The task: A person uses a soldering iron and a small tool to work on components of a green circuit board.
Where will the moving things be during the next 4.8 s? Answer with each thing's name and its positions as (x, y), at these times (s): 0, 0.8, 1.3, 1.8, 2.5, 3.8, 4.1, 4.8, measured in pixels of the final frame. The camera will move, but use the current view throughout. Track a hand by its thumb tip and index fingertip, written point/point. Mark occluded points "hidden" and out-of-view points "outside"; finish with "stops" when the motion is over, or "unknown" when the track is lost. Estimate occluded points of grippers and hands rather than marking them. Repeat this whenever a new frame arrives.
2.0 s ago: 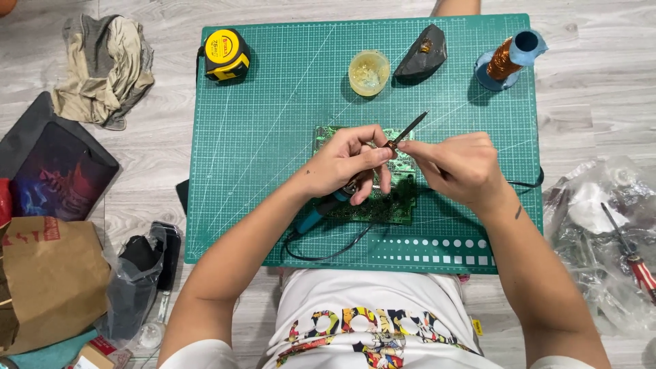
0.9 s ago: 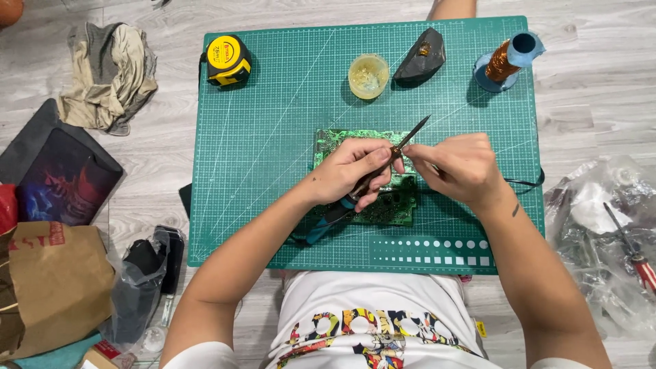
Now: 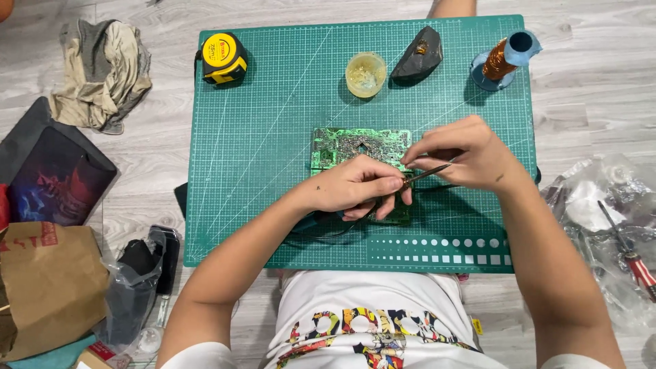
teal and black soldering iron: (369, 200) (372, 186) (366, 172) (365, 172) (363, 174) (351, 188) (353, 192) (335, 171)
left hand: (395, 178)/(404, 200) (403, 180)/(414, 171) (397, 162)/(403, 143) (393, 154)/(403, 139) (392, 155)/(402, 140) (387, 149)/(400, 142) (388, 148)/(393, 173) (351, 125)/(354, 160)
right hand: (409, 158)/(406, 161) (424, 174)/(422, 167) (427, 174)/(426, 171) (428, 148)/(407, 146) (421, 151)/(405, 151) (422, 141)/(399, 140) (419, 143)/(396, 143) (380, 202)/(371, 182)

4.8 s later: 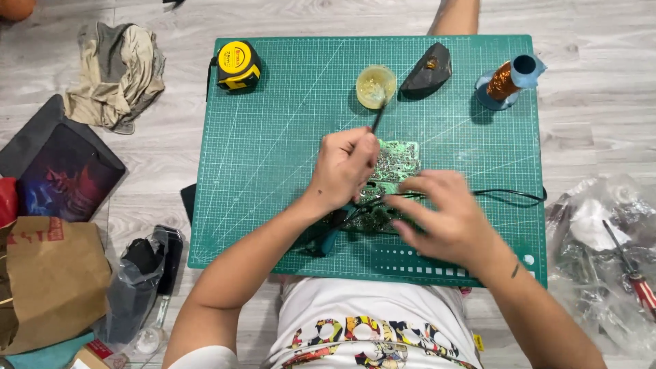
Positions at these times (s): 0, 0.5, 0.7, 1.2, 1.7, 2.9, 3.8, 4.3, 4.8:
teal and black soldering iron: (352, 179) (302, 136) (286, 132) (289, 130) (325, 138) (353, 182) (357, 186) stops
blue spool of copper wire: (507, 82) (488, 95) (478, 97) (477, 89) stops
left hand: (370, 135)/(371, 169) (267, 71)/(296, 96) (228, 62)/(266, 85) (227, 54)/(261, 74) (307, 52)/(323, 82) (372, 164)/(378, 179) (388, 155)/(391, 161) (388, 154)/(397, 164) (387, 150)/(399, 160)
right hand: (393, 212)/(386, 191) (401, 311)/(390, 301) (448, 313)/(441, 298) (602, 334)/(602, 336) outside/(566, 351) (398, 153)/(391, 150) (412, 148)/(404, 148) (409, 153)/(403, 151) (414, 149)/(404, 149)

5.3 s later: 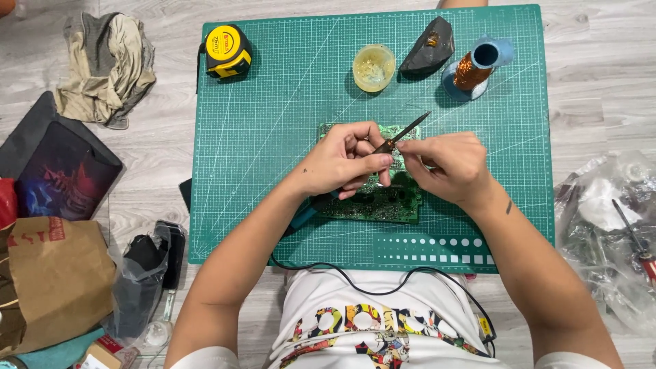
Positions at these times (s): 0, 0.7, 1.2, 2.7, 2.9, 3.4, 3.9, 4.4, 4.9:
teal and black soldering iron: (355, 177) (362, 182) (363, 182) (371, 182) stops
left hand: (387, 159)/(384, 158) (384, 148)/(391, 167) (387, 143)/(396, 167) (391, 143)/(399, 164) (387, 142)/(403, 162) (395, 152)/(396, 155) (391, 147)/(397, 159) (392, 147)/(398, 156) (400, 160)/(395, 153)

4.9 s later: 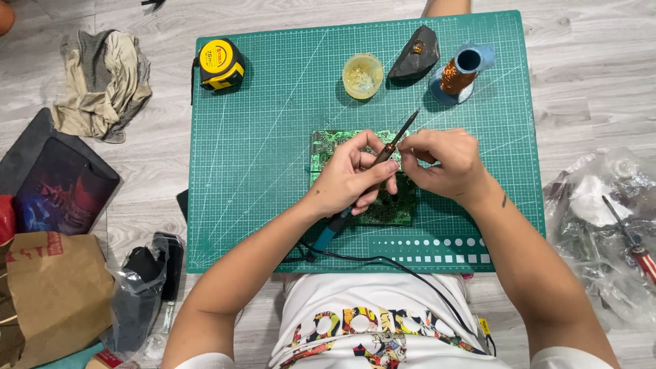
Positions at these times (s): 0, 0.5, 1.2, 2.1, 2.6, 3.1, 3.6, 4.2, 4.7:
left hand: (391, 163)/(386, 156) (387, 160)/(385, 163) (383, 153)/(394, 167) (383, 154)/(383, 161) (381, 151)/(388, 169) (390, 161)/(389, 165) (385, 155)/(385, 169) (383, 152)/(389, 166) (381, 152)/(393, 142)

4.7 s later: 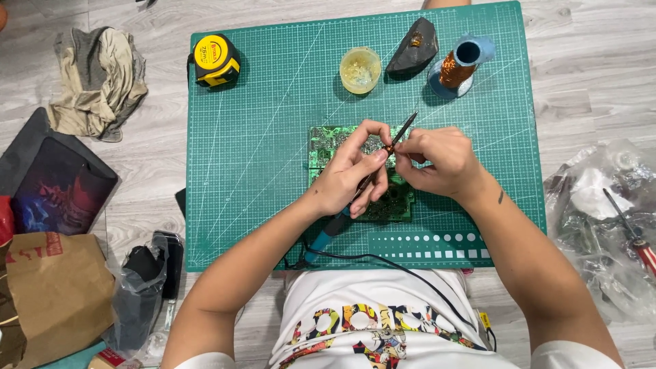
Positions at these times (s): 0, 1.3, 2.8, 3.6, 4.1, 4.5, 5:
left hand: (378, 149)/(390, 139) (380, 149)/(385, 155) (380, 149)/(380, 163) (381, 152)/(381, 165) (377, 148)/(388, 167) (376, 144)/(386, 163) (376, 142)/(382, 163)
right hand: (399, 143)/(398, 150) (402, 142)/(398, 148) (402, 141)/(400, 148) (401, 145)/(403, 147) (402, 148)/(400, 148) (406, 145)/(392, 145) (406, 143)/(387, 142)

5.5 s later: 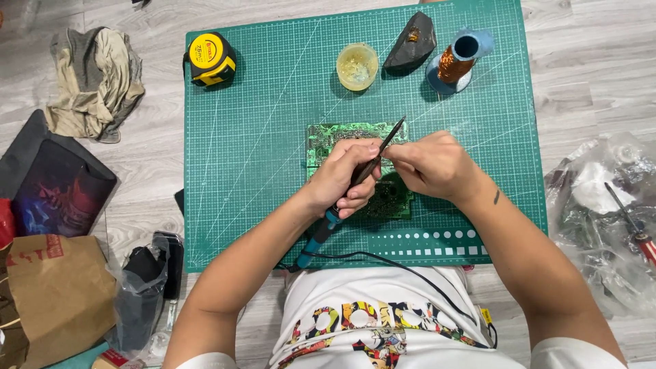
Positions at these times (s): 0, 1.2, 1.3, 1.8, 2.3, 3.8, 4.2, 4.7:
left hand: (374, 142)/(376, 170) (369, 142)/(375, 168) (371, 145)/(374, 170) (367, 144)/(374, 168) (370, 150)/(386, 162) (373, 143)/(389, 169) (385, 158)/(386, 164) (382, 153)/(386, 168)
right hand: (399, 143)/(377, 146) (395, 143)/(378, 148) (393, 145)/(378, 151) (390, 150)/(375, 150) (400, 137)/(386, 138) (400, 144)/(396, 146) stops

